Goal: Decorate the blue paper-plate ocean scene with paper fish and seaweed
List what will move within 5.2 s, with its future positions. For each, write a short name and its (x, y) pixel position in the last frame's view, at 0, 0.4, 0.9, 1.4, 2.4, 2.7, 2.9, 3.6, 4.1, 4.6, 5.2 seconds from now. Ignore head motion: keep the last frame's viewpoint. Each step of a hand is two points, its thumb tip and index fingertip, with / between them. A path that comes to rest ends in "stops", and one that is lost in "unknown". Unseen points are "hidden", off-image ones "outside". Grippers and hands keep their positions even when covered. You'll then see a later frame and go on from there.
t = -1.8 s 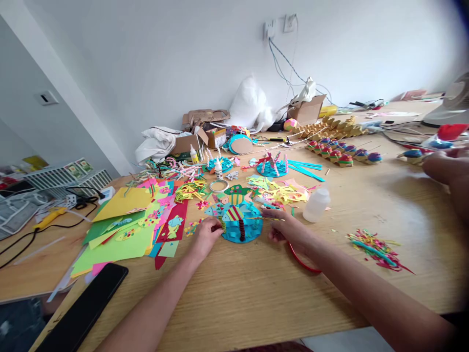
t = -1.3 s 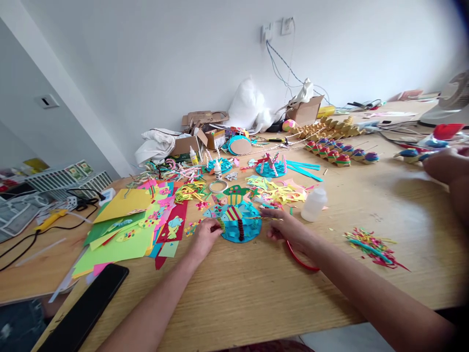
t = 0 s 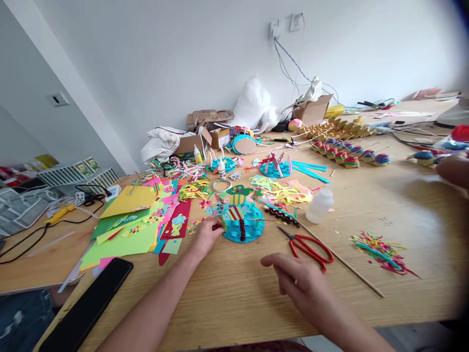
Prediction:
right hand: (279, 268)/(262, 264) (259, 284)/(240, 287) (256, 288)/(236, 290) (249, 297)/(230, 299) (241, 324)/(228, 330) (250, 303)/(244, 316) (272, 278)/(268, 290) (271, 268)/(270, 278) (256, 273)/(253, 282) (250, 273)/(248, 281) (248, 269)/(245, 278)

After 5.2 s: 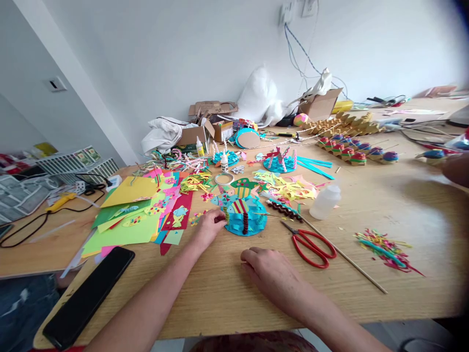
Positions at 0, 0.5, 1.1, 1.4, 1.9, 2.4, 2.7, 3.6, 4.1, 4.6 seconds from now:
right hand: (250, 262)/(247, 270) (248, 261)/(246, 269) (250, 263)/(247, 270) (252, 264)/(248, 271) (252, 263)/(248, 270) (256, 262)/(252, 270) (263, 257)/(256, 261) (280, 236)/(271, 239) (280, 236)/(270, 237) (279, 231)/(270, 233)

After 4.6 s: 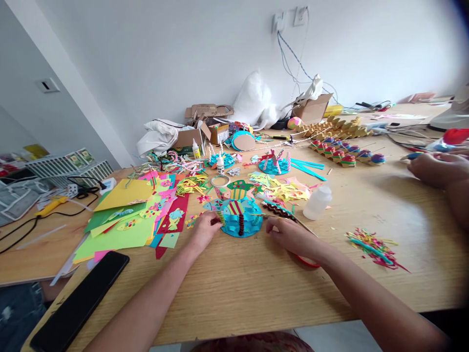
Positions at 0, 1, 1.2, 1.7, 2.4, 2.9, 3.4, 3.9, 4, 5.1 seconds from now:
right hand: (274, 232)/(266, 234) (275, 234)/(267, 237) (278, 241)/(270, 246) (252, 272)/(242, 275) (293, 246)/(283, 248) (288, 214)/(283, 214) (288, 210)/(283, 211) (282, 215)/(280, 213) (282, 214)/(280, 213) (297, 222)/(300, 228)

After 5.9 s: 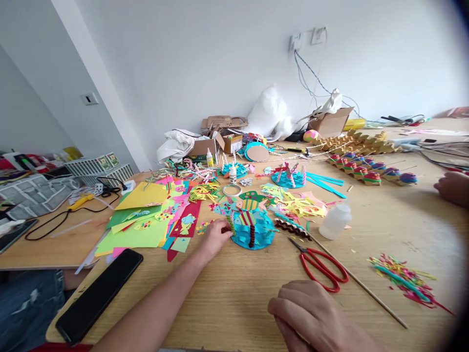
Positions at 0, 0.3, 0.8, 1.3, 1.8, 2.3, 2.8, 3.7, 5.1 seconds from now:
right hand: (282, 314)/(270, 326) (271, 313)/(265, 326) (297, 252)/(287, 244) (289, 246)/(273, 227) (286, 245)/(273, 227) (284, 250)/(267, 230) (284, 253)/(267, 230) (282, 252)/(268, 230) (280, 247)/(274, 231)

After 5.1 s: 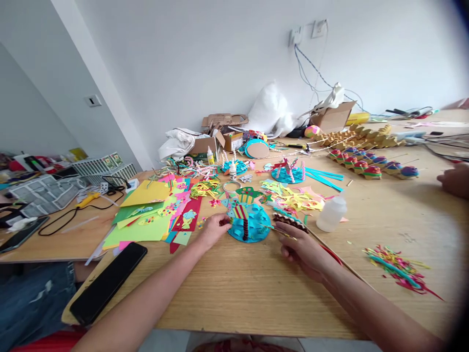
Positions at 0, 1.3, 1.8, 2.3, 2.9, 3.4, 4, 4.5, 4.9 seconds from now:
right hand: (277, 239)/(272, 225) (277, 239)/(272, 224) (276, 239)/(272, 224) (278, 238)/(272, 224) (276, 238)/(271, 224) (293, 245)/(286, 225) (288, 242)/(282, 224) (293, 245)/(286, 225) (284, 243)/(281, 228)

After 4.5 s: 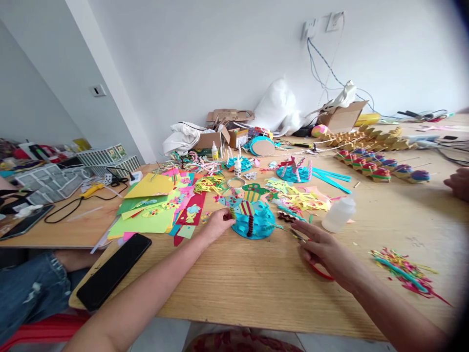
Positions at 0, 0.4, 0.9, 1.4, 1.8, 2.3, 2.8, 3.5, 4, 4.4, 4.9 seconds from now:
teal striped paper fish: (289, 210) (289, 210) (282, 207) (272, 207) (270, 206) (278, 207) (275, 204) (273, 205) (276, 208) stops
right hand: (299, 243)/(291, 224) (290, 241)/(286, 226) (276, 223)/(272, 221) (275, 212)/(272, 214) (276, 209)/(277, 214) (285, 211)/(285, 217) (283, 208)/(281, 212) (282, 208)/(279, 202) (289, 203)/(287, 197) (296, 201)/(293, 195) (301, 191)/(295, 190)

